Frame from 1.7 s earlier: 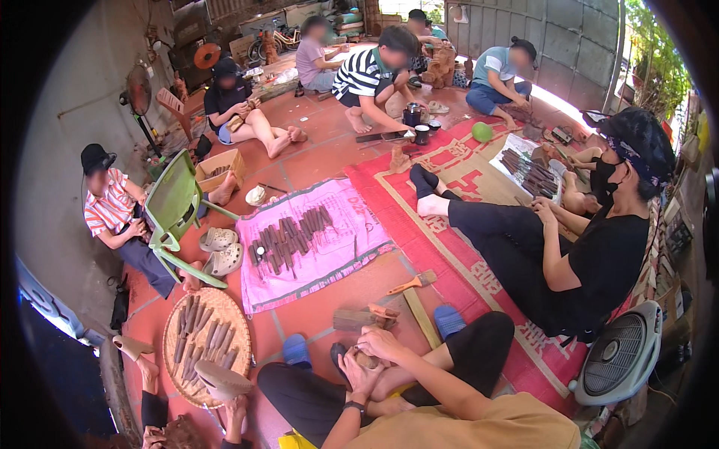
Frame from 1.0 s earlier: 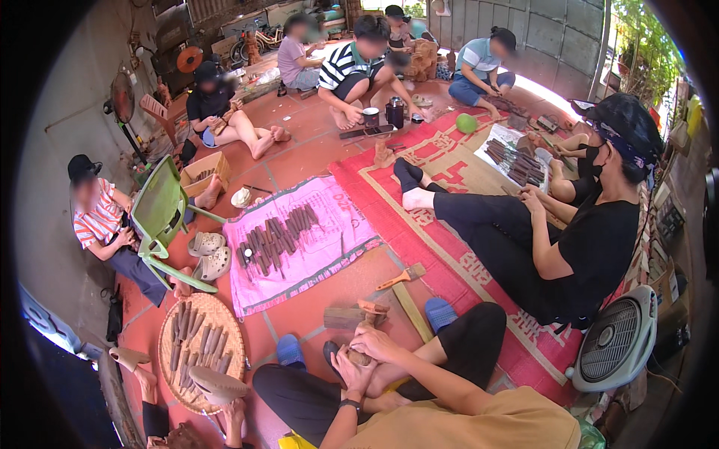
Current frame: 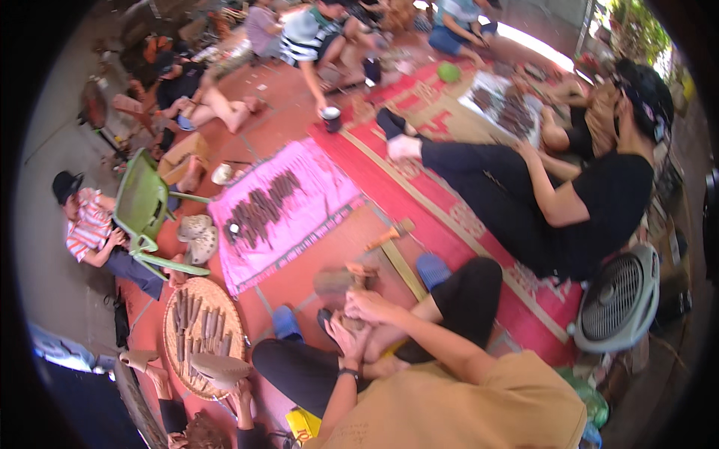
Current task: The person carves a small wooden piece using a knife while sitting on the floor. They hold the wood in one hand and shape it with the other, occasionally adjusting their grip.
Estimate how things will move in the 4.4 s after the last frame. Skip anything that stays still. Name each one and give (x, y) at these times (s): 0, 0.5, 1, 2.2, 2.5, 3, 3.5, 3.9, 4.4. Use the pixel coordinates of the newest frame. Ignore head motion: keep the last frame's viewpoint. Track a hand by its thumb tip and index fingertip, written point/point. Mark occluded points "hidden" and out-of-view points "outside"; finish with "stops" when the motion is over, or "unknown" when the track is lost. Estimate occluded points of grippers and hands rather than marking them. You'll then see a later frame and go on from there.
small piece of brown sandpaper: hidden hidden hidden hidden hidden (549, 214) (490, 203) (418, 232) hidden
left hand: (370, 324)/(340, 312) (367, 326)/(336, 313) (368, 322)/(338, 311) (361, 321)/(330, 312) (366, 323)/(339, 312) (371, 323)/(343, 313) (326, 333)/(317, 318) (289, 281)/(288, 286) (302, 267)/(302, 269)
right hand: (349, 314)/(351, 313) (344, 314)/(347, 313) (340, 308)/(345, 305) (334, 312)/(339, 309) (349, 312)/(351, 310) (555, 226)/(555, 223) (490, 200)/(489, 198) (409, 206)/(412, 189) (338, 147)/(355, 133)

